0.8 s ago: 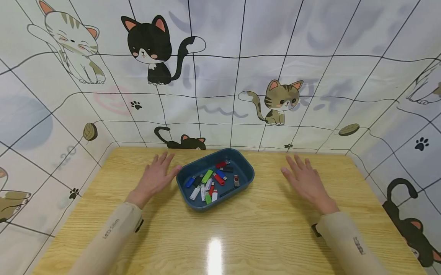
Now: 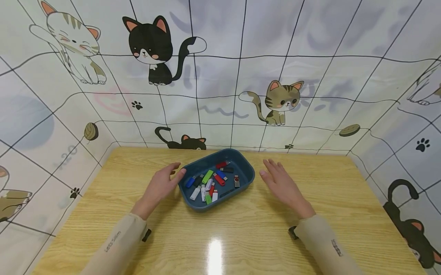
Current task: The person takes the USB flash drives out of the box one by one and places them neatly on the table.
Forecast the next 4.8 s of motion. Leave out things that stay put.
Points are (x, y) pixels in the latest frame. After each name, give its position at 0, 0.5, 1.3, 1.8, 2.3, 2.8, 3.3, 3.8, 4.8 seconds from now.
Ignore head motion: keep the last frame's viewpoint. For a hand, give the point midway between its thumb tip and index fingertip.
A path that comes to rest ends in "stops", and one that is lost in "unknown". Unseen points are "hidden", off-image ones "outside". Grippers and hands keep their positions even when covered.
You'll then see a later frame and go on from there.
blue plastic box: (217, 180) (217, 180) (219, 180) (225, 181) (230, 182) (234, 181) (239, 181) (243, 182) (244, 181)
left hand: (185, 167) (181, 171) (184, 175) (193, 176) (197, 172) (201, 168) (207, 166) (211, 166) (212, 171)
right hand: (266, 166) (258, 166) (256, 173) (263, 177) (268, 183) (272, 187) (277, 192) (282, 193) (268, 183)

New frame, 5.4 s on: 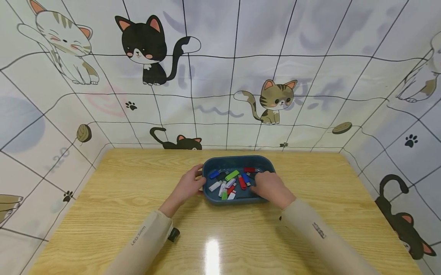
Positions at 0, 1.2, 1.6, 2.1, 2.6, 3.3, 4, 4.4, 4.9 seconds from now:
silver and red swivel USB drive: hidden (256, 178) (280, 173) (298, 180) (305, 188) (307, 193) stops
right hand: (259, 191) (257, 179) (281, 170) (300, 177) (308, 188) (301, 175) (255, 166) (247, 173) (244, 182)

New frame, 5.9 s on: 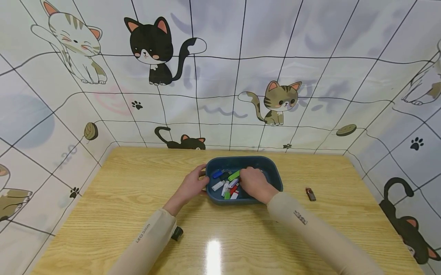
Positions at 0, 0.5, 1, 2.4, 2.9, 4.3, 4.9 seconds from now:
bright red USB drive: hidden hidden (246, 177) (282, 168) (302, 170) (320, 190) (320, 192)
right hand: (243, 181) (243, 182) (250, 181) (281, 170) (301, 172) (323, 188) (322, 189)

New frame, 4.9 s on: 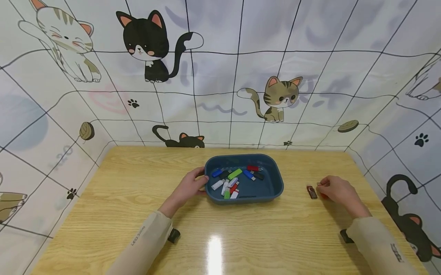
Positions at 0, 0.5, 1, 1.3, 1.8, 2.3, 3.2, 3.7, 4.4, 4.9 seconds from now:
right hand: (324, 187) (323, 178) (303, 165) (287, 162) (265, 163) (259, 167) (255, 174) stops

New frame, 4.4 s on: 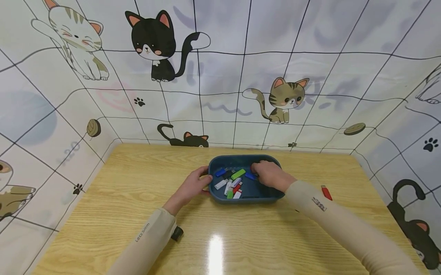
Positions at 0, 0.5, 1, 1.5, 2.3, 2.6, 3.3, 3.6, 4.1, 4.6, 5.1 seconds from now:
black USB drive: (258, 175) (259, 174) (261, 175) (268, 173) (294, 179) (309, 181) (332, 183) (336, 185) (337, 190) stops
right hand: (258, 175) (261, 176) (261, 177) (266, 175) (293, 179) (307, 181) (332, 182) (336, 184) (338, 187) (337, 189) (336, 190)

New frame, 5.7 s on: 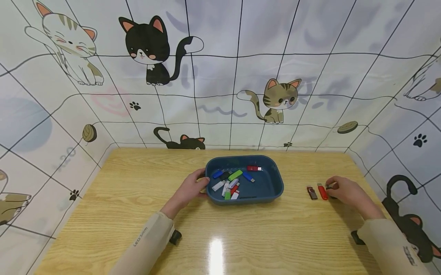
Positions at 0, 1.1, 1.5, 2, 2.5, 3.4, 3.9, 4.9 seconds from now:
right hand: (332, 188) (299, 169) (280, 169) (258, 173) (241, 179) (238, 185) (245, 183) (247, 183)

